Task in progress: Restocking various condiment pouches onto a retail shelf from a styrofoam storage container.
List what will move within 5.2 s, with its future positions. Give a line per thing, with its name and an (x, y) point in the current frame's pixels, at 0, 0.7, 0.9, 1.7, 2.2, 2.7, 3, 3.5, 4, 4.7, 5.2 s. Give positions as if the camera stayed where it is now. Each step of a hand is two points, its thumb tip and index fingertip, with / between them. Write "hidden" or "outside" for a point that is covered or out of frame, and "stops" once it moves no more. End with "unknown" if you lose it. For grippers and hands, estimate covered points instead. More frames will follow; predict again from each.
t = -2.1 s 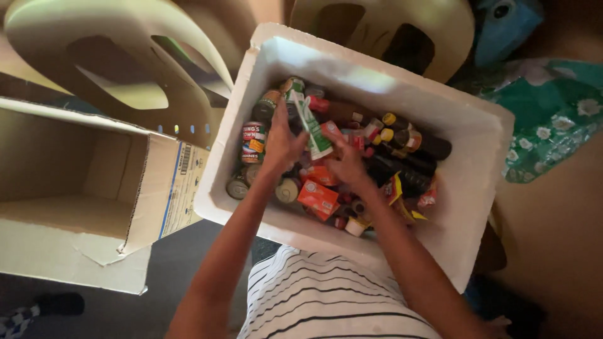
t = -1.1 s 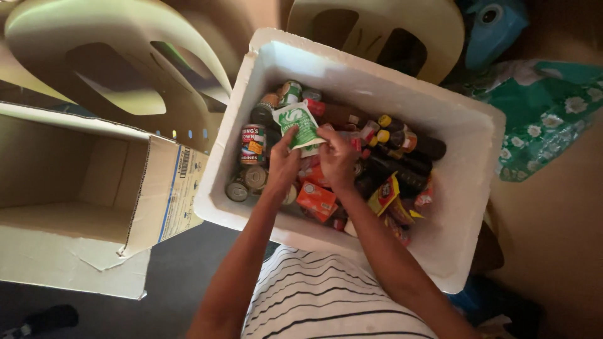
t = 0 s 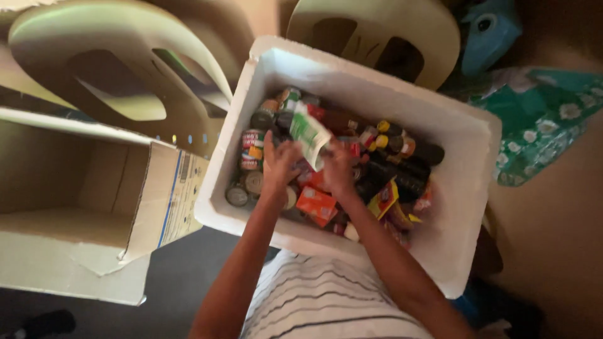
green and white Silver Swan vinegar pouch: (309, 135) (298, 150) (297, 150) (305, 149) (315, 141) (301, 139) (300, 134) (300, 137) (302, 141) (312, 149) (311, 130)
left hand: (296, 146)/(272, 131) (308, 166)/(297, 150) (306, 169)/(296, 151) (300, 153)/(298, 147) (310, 163)/(301, 143) (304, 158)/(296, 137) (296, 162)/(292, 141) (292, 156)/(291, 148) (294, 162)/(295, 154) (295, 146)/(298, 142) (287, 123)/(293, 123)
right hand: (316, 155)/(312, 139) (327, 161)/(324, 148) (325, 164)/(319, 144) (316, 139)/(310, 127) (316, 136)/(312, 133) (313, 147)/(312, 130) (316, 163)/(312, 141) (320, 157)/(319, 149) (322, 158)/(322, 152) (323, 153)/(319, 141) (333, 124)/(325, 120)

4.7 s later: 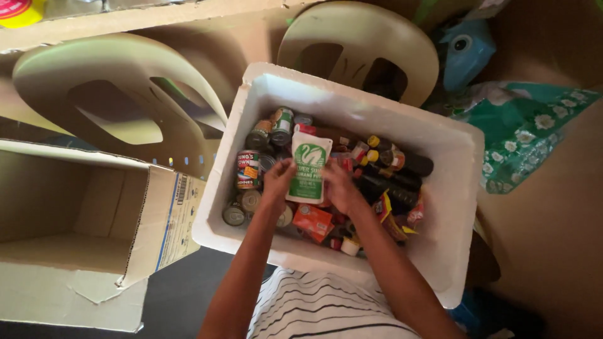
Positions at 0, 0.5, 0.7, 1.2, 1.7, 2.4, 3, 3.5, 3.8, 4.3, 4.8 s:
green and white Silver Swan vinegar pouch: (309, 167) (307, 148) (309, 116) outside outside outside outside outside hidden hidden hidden
red and yellow Datu Puti pouch: (383, 208) (383, 208) (383, 208) (383, 208) (383, 208) (383, 208) (383, 208) (383, 208) (383, 208) (369, 203) (370, 196)
left hand: (294, 165)/(296, 161) (285, 142)/(291, 142) (283, 108)/(289, 109) outside outside outside outside (310, 6)/outside (342, 97)/(352, 65) (361, 205)/(366, 196) (345, 182)/(348, 184)
right hand: (319, 170)/(315, 159) (328, 143)/(320, 139) (336, 109)/(325, 104) outside outside outside outside outside (361, 81)/(358, 58) (370, 184)/(372, 177) (354, 164)/(363, 151)

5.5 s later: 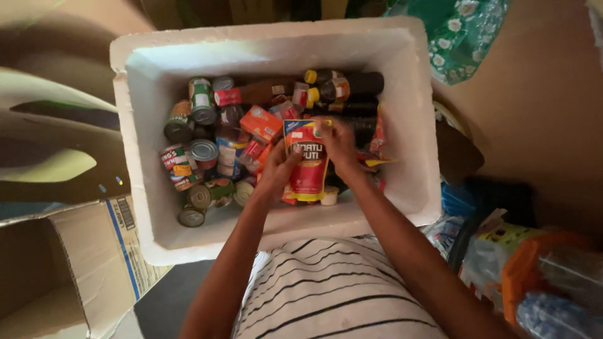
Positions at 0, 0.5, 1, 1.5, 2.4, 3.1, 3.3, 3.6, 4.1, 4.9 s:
red and yellow Datu Puti pouch: (307, 160) (286, 153) (251, 130) (242, 128) (240, 134) (236, 138) (240, 137) (242, 132) (244, 135) (250, 123)
left hand: (300, 148)/(303, 137) (272, 135)/(284, 136) (258, 142)/(240, 120) (264, 152)/(252, 134) (254, 154)/(243, 143) (263, 154)/(263, 150) (255, 152)/(259, 148) (254, 152)/(262, 154) (250, 148)/(259, 140) (248, 157)/(246, 143)
right hand: (318, 120)/(312, 124) (303, 104)/(296, 111) (269, 115)/(267, 109) (266, 150)/(262, 130) (269, 149)/(269, 140) (263, 153)/(264, 147) (270, 154)/(272, 152) (261, 154)/(244, 140) (275, 118)/(260, 123) (274, 126)/(272, 113)

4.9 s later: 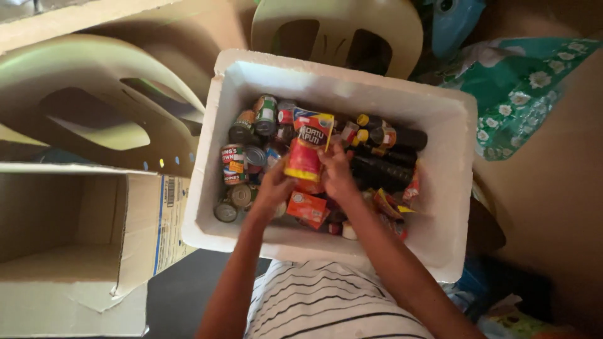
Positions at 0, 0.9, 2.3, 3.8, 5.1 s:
red and yellow Datu Puti pouch: (308, 144) (302, 157) (294, 153) (268, 101) outside
left hand: (288, 171)/(289, 158) (281, 154)/(287, 157) (285, 167)/(278, 145) (233, 102)/(241, 100) outside
right hand: (318, 150)/(319, 138) (324, 144)/(313, 143) (314, 168)/(308, 146) (296, 84)/(295, 82) outside

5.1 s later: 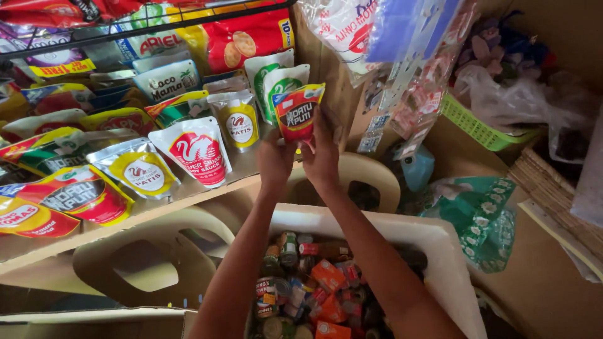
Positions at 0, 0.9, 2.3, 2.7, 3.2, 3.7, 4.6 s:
red and yellow Datu Puti pouch: (298, 113) (304, 100) (311, 115) (310, 111) (305, 113) (306, 116) (309, 122)
left hand: (296, 139)/(289, 129) (296, 138)/(291, 127) (304, 143)/(296, 128) (305, 143)/(287, 116) (300, 138)/(290, 118) (302, 144)/(289, 121) (308, 150)/(293, 124)
right hand: (300, 140)/(319, 107) (294, 134)/(314, 86) (331, 118)/(345, 80) (317, 130)/(329, 95) (305, 141)/(319, 109) (308, 149)/(324, 114) (306, 147)/(330, 113)

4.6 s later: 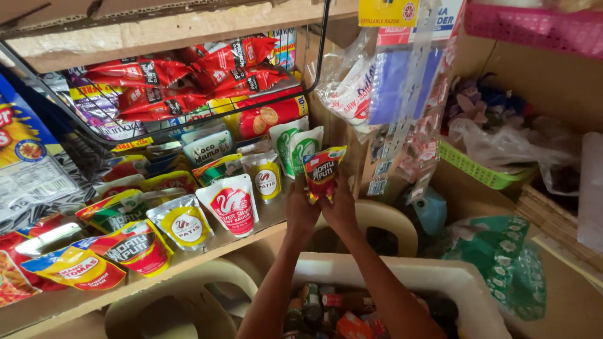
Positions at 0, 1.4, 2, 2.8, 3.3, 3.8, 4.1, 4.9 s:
red and yellow Datu Puti pouch: (322, 172) (320, 171) (316, 170) (323, 170) (329, 173) (324, 160) hidden hidden
left hand: (322, 197)/(308, 174) (319, 196)/(307, 178) (319, 198)/(306, 184) (320, 200)/(309, 182) (326, 205)/(314, 181) (337, 221)/(318, 194) (369, 290)/(363, 267) outside
right hand: (320, 194)/(339, 163) (324, 188)/(341, 161) (335, 144)/(332, 137) (324, 203)/(330, 179) (329, 210)/(338, 183) (340, 221)/(349, 192) (373, 287)/(367, 267) outside

